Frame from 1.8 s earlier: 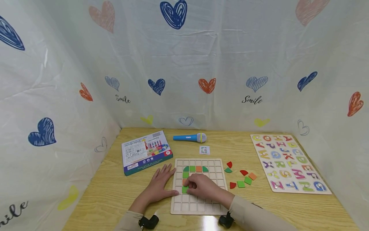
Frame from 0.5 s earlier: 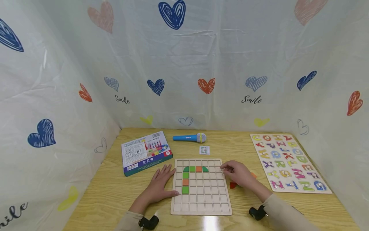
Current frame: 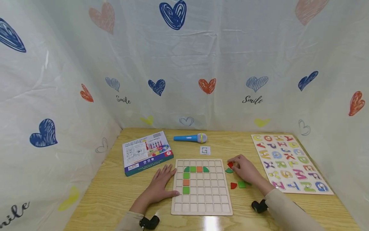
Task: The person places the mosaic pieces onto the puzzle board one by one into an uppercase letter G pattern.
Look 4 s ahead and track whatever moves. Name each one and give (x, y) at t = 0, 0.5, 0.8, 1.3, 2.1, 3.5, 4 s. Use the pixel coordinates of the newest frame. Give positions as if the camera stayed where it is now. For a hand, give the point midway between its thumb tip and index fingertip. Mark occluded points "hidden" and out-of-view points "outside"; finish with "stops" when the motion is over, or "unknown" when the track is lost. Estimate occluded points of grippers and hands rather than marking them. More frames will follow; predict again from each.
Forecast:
red quarter-circle mosaic piece: (230, 164) (228, 167) (229, 167) (227, 166) (196, 188) (186, 197) (186, 197)
right hand: (230, 166) (228, 167) (229, 168) (227, 169) (194, 188) (186, 201) (186, 200)

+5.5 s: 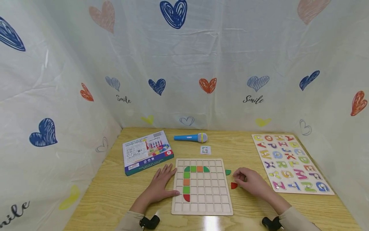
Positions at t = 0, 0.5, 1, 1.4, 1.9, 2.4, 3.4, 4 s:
light green square mosaic piece: hidden (242, 184) (241, 183) (233, 182) (214, 187) (195, 195) (194, 198) (194, 198)
right hand: (233, 181) (240, 187) (239, 186) (233, 182) (213, 186) (194, 195) (192, 200) (219, 184)

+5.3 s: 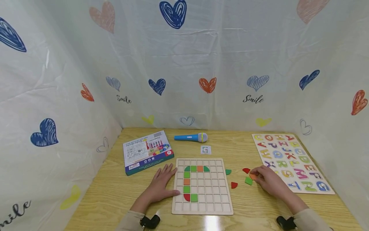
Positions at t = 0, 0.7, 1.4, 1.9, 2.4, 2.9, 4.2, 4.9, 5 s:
orange square mosaic piece: (253, 176) (247, 173) (214, 188) (201, 197) stops
dark green quarter-circle mosaic piece: (228, 172) (228, 172) (228, 172) (228, 172) (228, 172) (228, 172) (229, 174) (214, 192) (212, 194)
right hand: (252, 179) (245, 174) (212, 189) (199, 199) (199, 201) (211, 193) (228, 176) (212, 193) (211, 195)

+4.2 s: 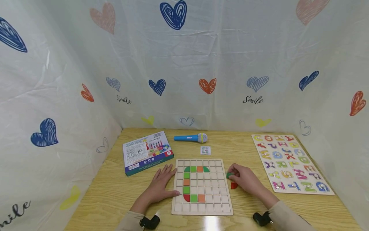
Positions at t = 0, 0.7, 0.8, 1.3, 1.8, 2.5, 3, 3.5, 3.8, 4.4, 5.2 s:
dark green quarter-circle mosaic piece: (229, 175) (213, 192) (212, 194) (208, 198) stops
light green square mosaic piece: (247, 182) (247, 182) (247, 182) (247, 182) (247, 182) (247, 181) (247, 181) (245, 182) (236, 180) (210, 189) (208, 190)
right hand: (228, 177) (212, 193) (210, 196) (207, 200) (206, 200) (225, 188) (244, 183) (244, 185) (235, 182) (209, 189) (210, 189)

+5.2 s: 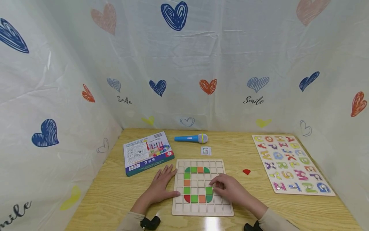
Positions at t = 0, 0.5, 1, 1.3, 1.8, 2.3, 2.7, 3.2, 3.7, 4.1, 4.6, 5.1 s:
red quarter-circle mosaic piece: (234, 186) (234, 186) (235, 185) (233, 183) (220, 180) (208, 182) stops
red quarter-circle mosaic piece: (247, 172) (247, 172) (247, 172) (247, 172) (247, 172) (247, 172) (247, 172) (247, 172) (247, 171) (246, 171) (246, 172) (233, 174)
right hand: (211, 189) (230, 185) (232, 188) (232, 185) (219, 181) (206, 182) (204, 185) (207, 184) (230, 176) (244, 174) (245, 175) (233, 176)

